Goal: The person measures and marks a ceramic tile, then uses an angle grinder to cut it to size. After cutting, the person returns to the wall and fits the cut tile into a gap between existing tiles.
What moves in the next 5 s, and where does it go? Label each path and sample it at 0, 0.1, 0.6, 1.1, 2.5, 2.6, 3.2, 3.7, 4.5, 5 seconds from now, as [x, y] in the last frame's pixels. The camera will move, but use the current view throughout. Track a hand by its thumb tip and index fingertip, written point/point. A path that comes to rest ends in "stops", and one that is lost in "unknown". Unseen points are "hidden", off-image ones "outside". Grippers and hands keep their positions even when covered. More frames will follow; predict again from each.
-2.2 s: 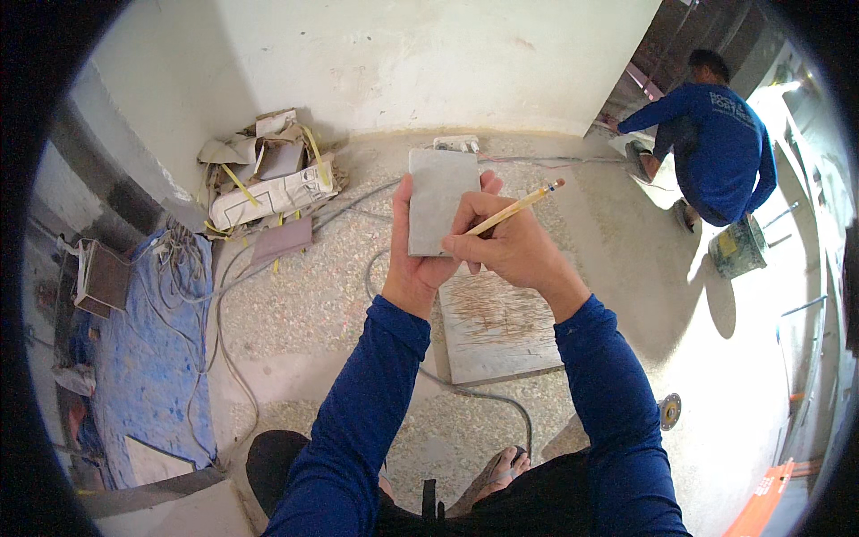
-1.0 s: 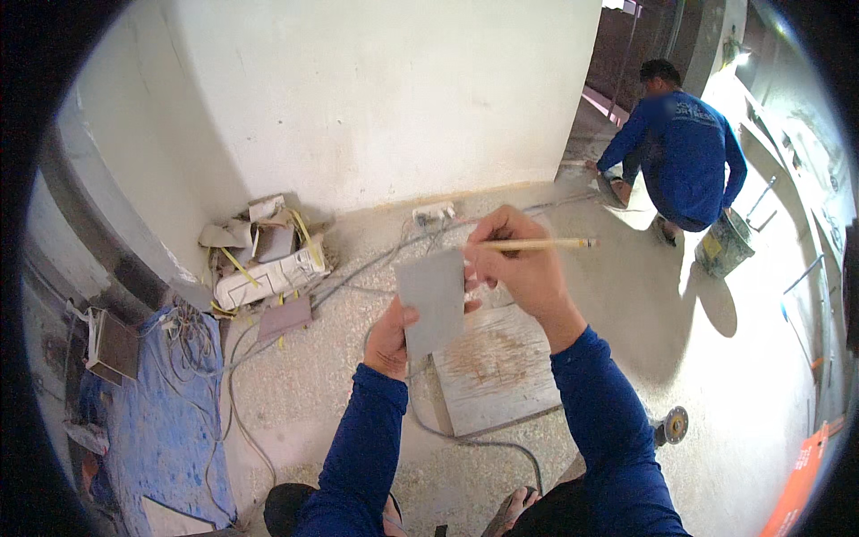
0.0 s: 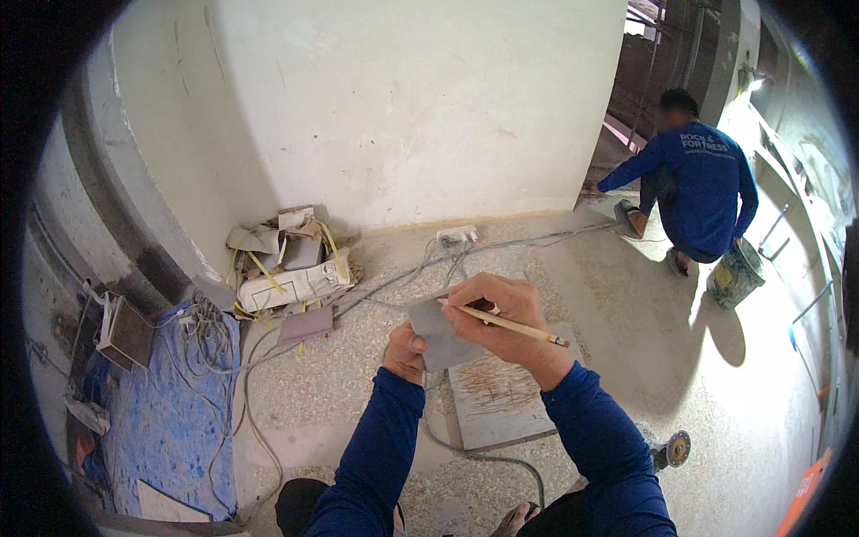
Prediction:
small grey rectangular ceramic tile: [444, 334] [445, 334] [461, 325] [478, 397] stops
wooden pencil: [507, 324] [507, 322] [550, 280] hidden [532, 399] [526, 414] [543, 414] [496, 429] [469, 452] [469, 452]
narrow ribbed tile strip (straightedge): hidden hidden hidden [534, 323] [504, 373] [498, 385] [456, 408] [457, 400] [464, 401] [464, 401]
left hand: [416, 348]/[443, 305] [418, 347]/[442, 304] [439, 329]/[469, 303] [464, 386]/[469, 387] [482, 392]/[481, 387] [482, 391]/[478, 385] [461, 406]/[448, 403] [465, 398]/[446, 376] [458, 398]/[456, 371] [455, 397]/[455, 372]
right hand: [449, 314]/[458, 305] [450, 314]/[459, 304] [501, 263]/[502, 262] [558, 336]/[560, 342] [515, 386]/[517, 389] [510, 399]/[513, 401] [527, 405]/[527, 409] [493, 427]/[495, 412] [469, 457]/[469, 438] [469, 456]/[469, 439]

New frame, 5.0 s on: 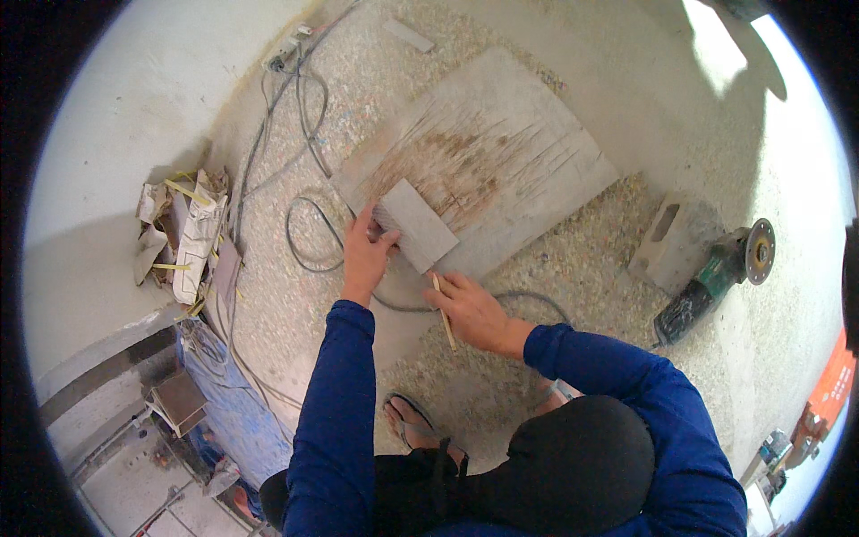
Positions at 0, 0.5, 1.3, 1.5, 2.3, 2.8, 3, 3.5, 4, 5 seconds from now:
wooden pencil: [443, 310] [442, 309] [444, 310] [443, 309] [445, 307] [437, 212] [414, 203] [445, 250] [476, 254] [454, 249]
right hand: [447, 312]/[432, 295] [447, 311]/[431, 294] [447, 314]/[431, 292] [447, 312]/[430, 292] [445, 313]/[428, 289] [422, 217]/[420, 205] [402, 207]/[401, 196] [432, 255]/[435, 247] [463, 260]/[461, 242] [443, 256]/[440, 234]

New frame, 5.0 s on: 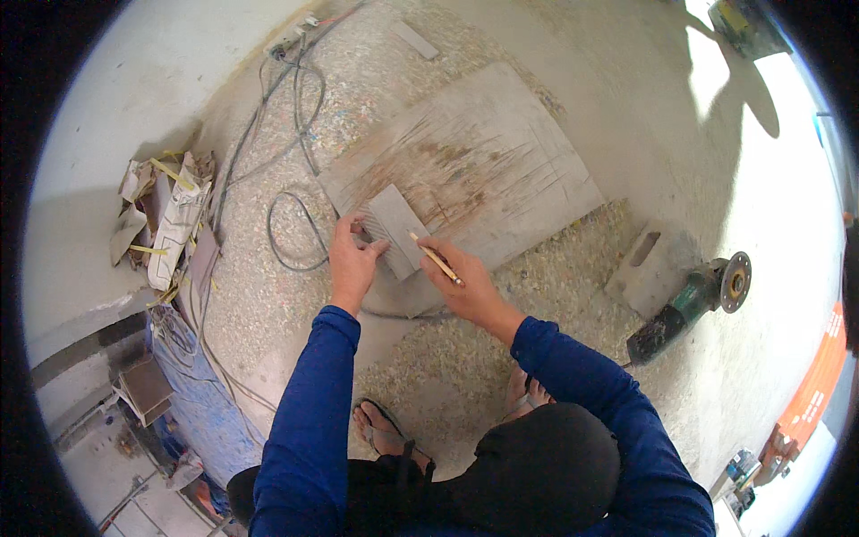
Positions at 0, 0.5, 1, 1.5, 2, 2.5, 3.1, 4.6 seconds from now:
wooden pencil: [436, 259] [434, 266] [439, 276] [432, 309] [439, 253] [399, 216] [397, 219] [407, 225]
right hand: [425, 265]/[424, 243] [423, 270]/[422, 249] [427, 280]/[426, 258] [421, 318]/[418, 293] [429, 261]/[428, 241] [391, 220]/[389, 208] [388, 222]/[387, 212] [399, 230]/[398, 224]

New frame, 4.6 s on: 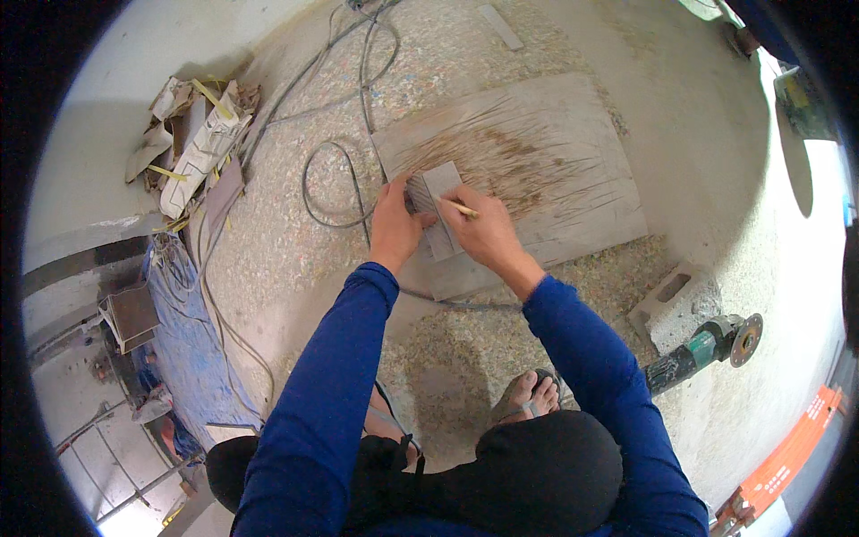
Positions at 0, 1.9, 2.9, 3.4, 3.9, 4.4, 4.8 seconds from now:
narrow ribbed tile strip (straightedge): [429, 220] [591, 285] stops
green angle grinder: [698, 350] [698, 350] [698, 337] [514, 233] [526, 301] [520, 296] [520, 259]
left hand: [429, 220]/[407, 177] [438, 205]/[406, 188] [490, 225]/[480, 189] [438, 177]/[502, 174] [517, 250]/[522, 262] [504, 252]/[501, 258] [467, 249]/[424, 190]

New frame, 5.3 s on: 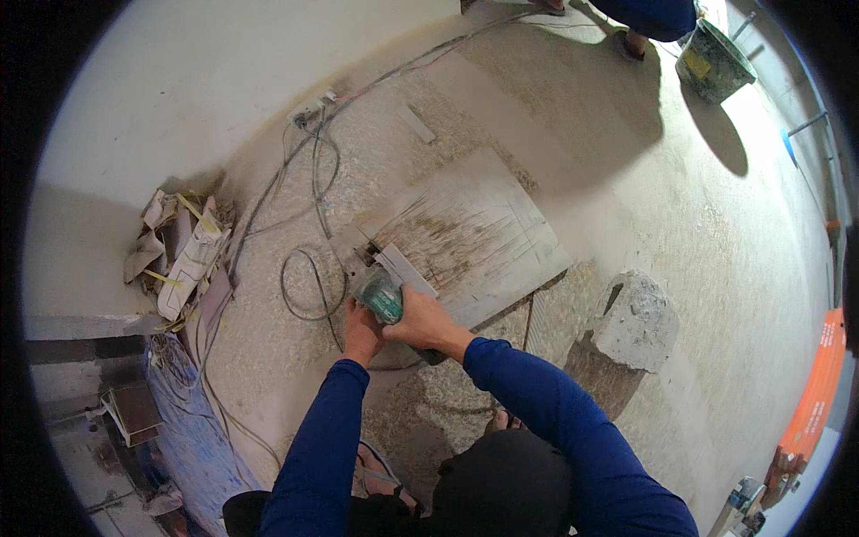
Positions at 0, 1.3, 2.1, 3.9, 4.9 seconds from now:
green angle grinder: [384, 299] [382, 294] [385, 296] [404, 314] [407, 316]
right hand: [391, 330]/[408, 299] [383, 325]/[402, 295] [385, 326]/[407, 299] [402, 349]/[423, 318] [409, 354]/[428, 322]

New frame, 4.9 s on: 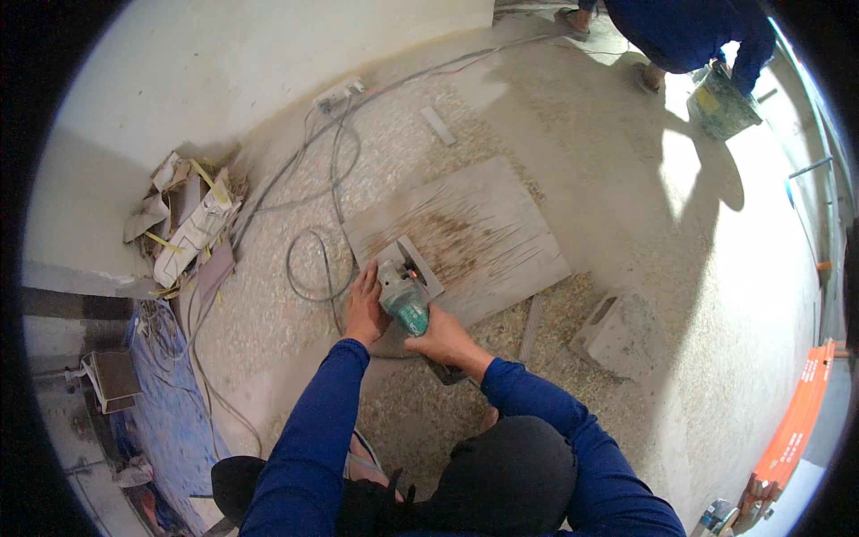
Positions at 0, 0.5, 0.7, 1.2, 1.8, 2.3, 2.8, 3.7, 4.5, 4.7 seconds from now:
green angle grinder: [408, 307] [415, 316] [417, 319] [425, 328] [435, 330] [384, 278] stops
left hand: [383, 313]/[380, 276] [381, 310]/[382, 266] [379, 312]/[381, 266] [390, 310]/[382, 266] [400, 308]/[385, 266] [388, 319]/[383, 286] stops
right hand: [409, 343]/[429, 314] [413, 350]/[436, 321] [416, 353]/[437, 322] [426, 363]/[446, 333] [433, 361]/[453, 328] [387, 309]/[407, 287] stops

